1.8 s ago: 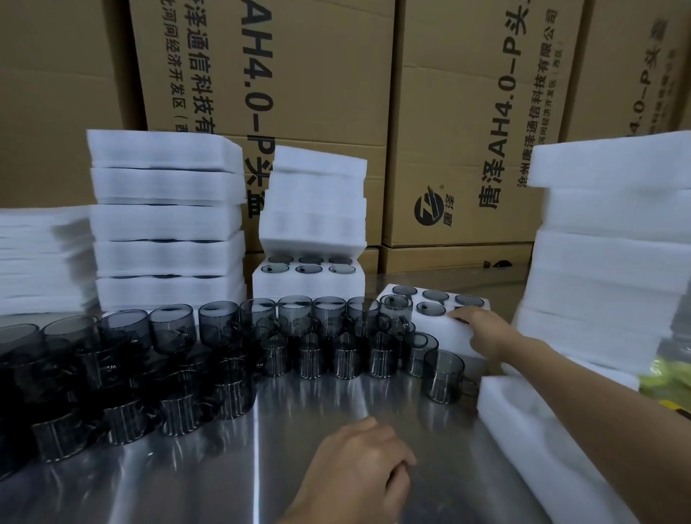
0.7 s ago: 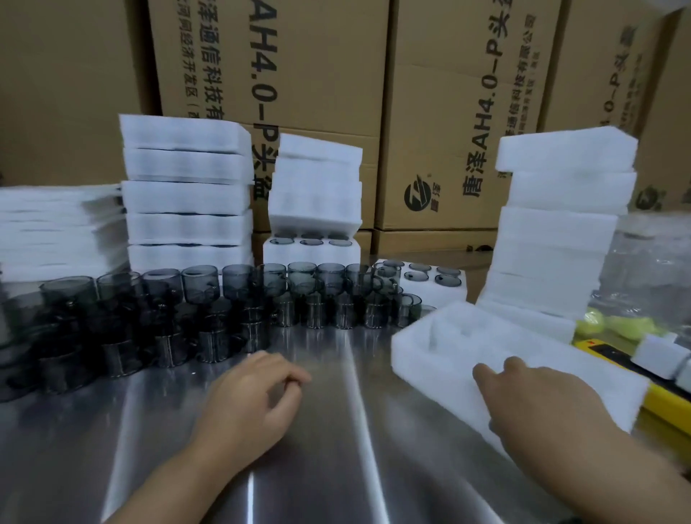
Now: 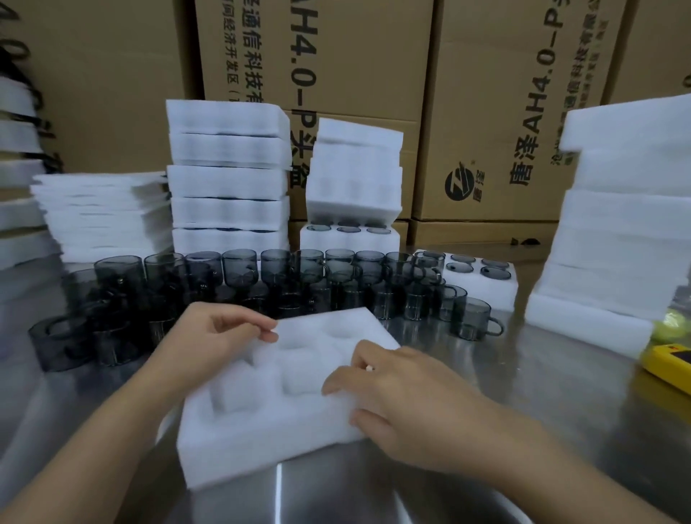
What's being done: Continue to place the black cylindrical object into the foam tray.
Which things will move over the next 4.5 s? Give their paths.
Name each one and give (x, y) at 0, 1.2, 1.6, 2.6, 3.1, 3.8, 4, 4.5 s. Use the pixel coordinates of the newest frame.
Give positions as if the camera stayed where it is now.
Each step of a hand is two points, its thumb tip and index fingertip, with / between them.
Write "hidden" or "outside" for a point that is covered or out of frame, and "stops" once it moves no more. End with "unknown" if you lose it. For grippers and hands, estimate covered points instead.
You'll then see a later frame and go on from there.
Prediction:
smoky black glass cup: hidden (382, 258) (273, 282) (265, 299) (267, 292) (278, 299) (280, 303) (252, 305)
left hand: (254, 325)/(278, 321) (262, 331)/(284, 334) (248, 270)/(252, 264) (265, 328)/(258, 260) (262, 307)/(255, 271) (250, 309)/(259, 295) (252, 316)/(257, 288) (237, 290)/(248, 291)
right hand: (331, 413)/(307, 383) (378, 261)/(374, 265) (286, 301)/(282, 295) (275, 325)/(274, 262) (265, 326)/(279, 257) (268, 333)/(282, 264) (269, 336)/(273, 273) (272, 325)/(262, 275)

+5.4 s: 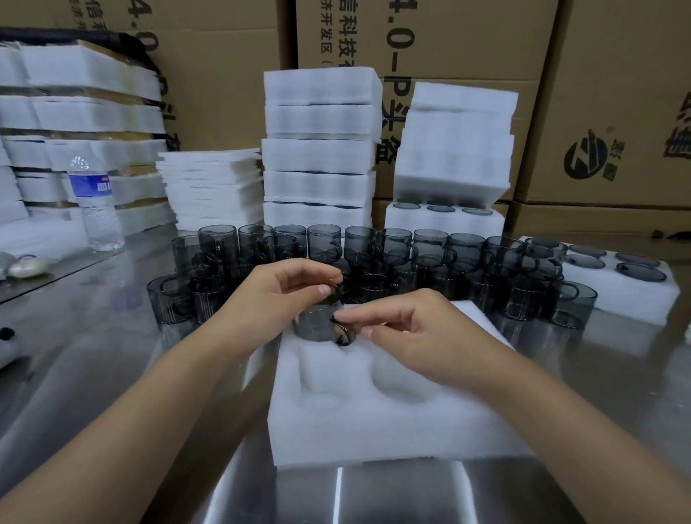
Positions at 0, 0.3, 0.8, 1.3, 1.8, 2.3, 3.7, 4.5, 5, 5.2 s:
smoky black glass cup: (318, 318) (317, 319) (333, 327) stops
smoky black glass cup: hidden hidden hidden hidden hidden hidden (349, 214) (376, 262) (366, 274) (364, 273)
left hand: (325, 291)/(339, 276) (319, 281)/(332, 273) (353, 306)/(376, 304) (363, 314)/(371, 293) (358, 319)/(369, 290) (369, 331)/(371, 291) (371, 333)/(365, 296) (374, 311)/(349, 220) (344, 282)/(343, 250) (348, 289)/(340, 248)
right hand: (361, 326)/(331, 315) (357, 334)/(326, 325) (355, 336)/(328, 334) (353, 341)/(330, 353) (434, 266)/(416, 264) (402, 277)/(390, 287) (353, 210)/(362, 217) (368, 295)/(380, 226) (371, 299)/(367, 235) (377, 297)/(373, 233)

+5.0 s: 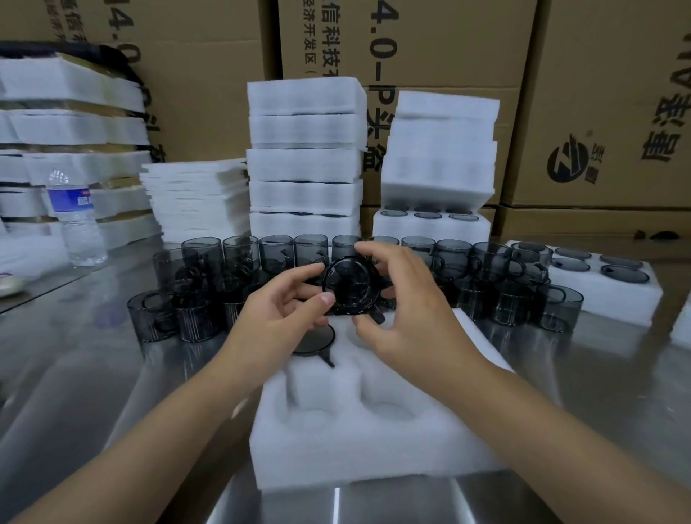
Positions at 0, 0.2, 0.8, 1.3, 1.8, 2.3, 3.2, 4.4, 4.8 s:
smoky black glass cup: (351, 286) (349, 285) (342, 279) (339, 283) (354, 301) (383, 284) (373, 320) (374, 329) (373, 332)
left hand: (328, 295)/(327, 262) (334, 301)/(325, 260) (350, 301)/(320, 247) (312, 284)/(329, 261) (333, 292)/(346, 266) (331, 298)/(343, 269) (338, 316)/(357, 302) (304, 322)/(357, 324) (304, 325)/(352, 337)
right hand: (357, 312)/(350, 246) (362, 310)/(356, 244) (373, 283)/(368, 268) (356, 303)/(357, 264) (338, 333)/(337, 253) (369, 276)/(378, 234) (357, 324)/(348, 276) (385, 292)/(387, 316) (379, 304)/(385, 319)

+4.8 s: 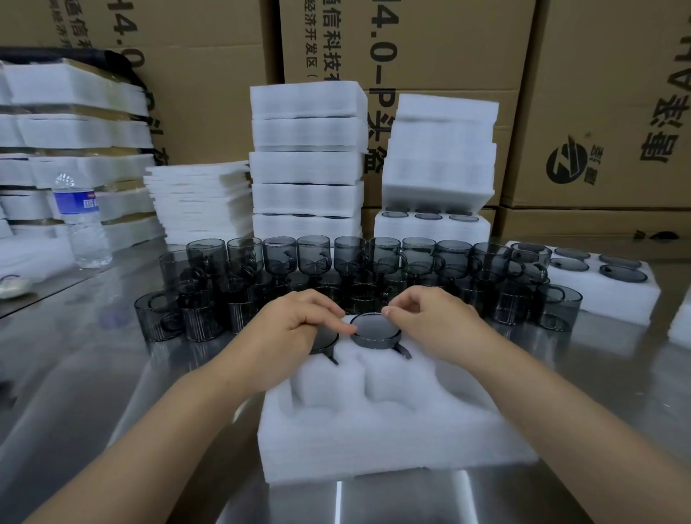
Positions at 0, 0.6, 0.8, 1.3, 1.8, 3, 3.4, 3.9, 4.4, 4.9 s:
left hand: (307, 324)/(355, 336) (310, 327)/(358, 343) (317, 324)/(361, 342) (306, 308)/(338, 304) (243, 278)/(239, 243) (353, 300)/(374, 281) (364, 309)/(358, 232) (376, 316)/(370, 256) stops
right hand: (381, 304)/(387, 318) (379, 310)/(386, 304) (378, 311)/(384, 305) (379, 311)/(383, 306) (380, 310)/(383, 315) (394, 251)/(388, 283) (399, 245)/(389, 266) (410, 235)/(377, 266) (409, 240)/(378, 269) (403, 242)/(371, 275)

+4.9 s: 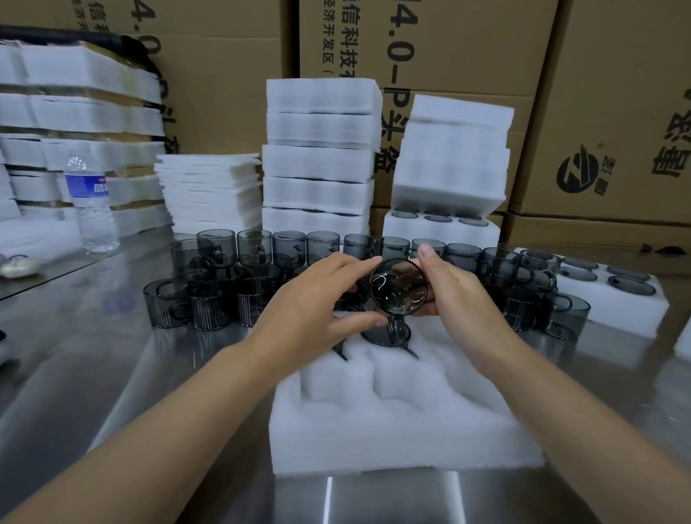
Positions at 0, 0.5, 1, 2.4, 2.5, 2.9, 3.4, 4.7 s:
smoky black glass cup: (397, 287) (393, 286) (454, 288) (451, 321) (451, 323) (450, 327) (449, 329) (442, 329)
left hand: (388, 319)/(383, 255) (387, 316)/(389, 262) (366, 306)/(379, 289) (363, 304)/(375, 306) (363, 305)/(375, 305) (362, 306)/(375, 307) (361, 310)/(371, 316) (313, 282)/(324, 275)
right hand: (419, 241)/(384, 273) (365, 307)/(371, 264) (446, 264)/(433, 274) (428, 319)/(411, 296) (427, 324)/(411, 298) (440, 337)/(409, 305) (443, 342)/(414, 306) (420, 321)/(416, 322)

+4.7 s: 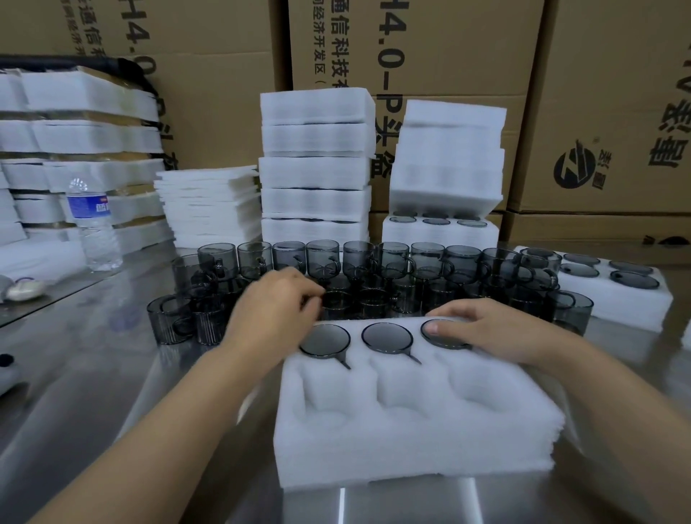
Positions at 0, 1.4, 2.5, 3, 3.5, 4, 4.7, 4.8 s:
smoky black glass cup: hidden (333, 260) (360, 283) (353, 289) (385, 306) (373, 306) (348, 364) (347, 364)
left hand: (314, 292)/(324, 285) (332, 281)/(335, 272) (361, 316)/(353, 240) (372, 321)/(365, 249) (375, 336)/(383, 276) (396, 343)/(387, 253) (321, 321)/(355, 293) (326, 344)/(356, 298)
right hand: (421, 327)/(417, 327) (391, 282)/(387, 268) (369, 296)/(376, 273) (364, 289)/(373, 281) (390, 268)/(399, 271) (368, 283)/(375, 292) (349, 320)/(345, 328) (349, 319)/(344, 329)

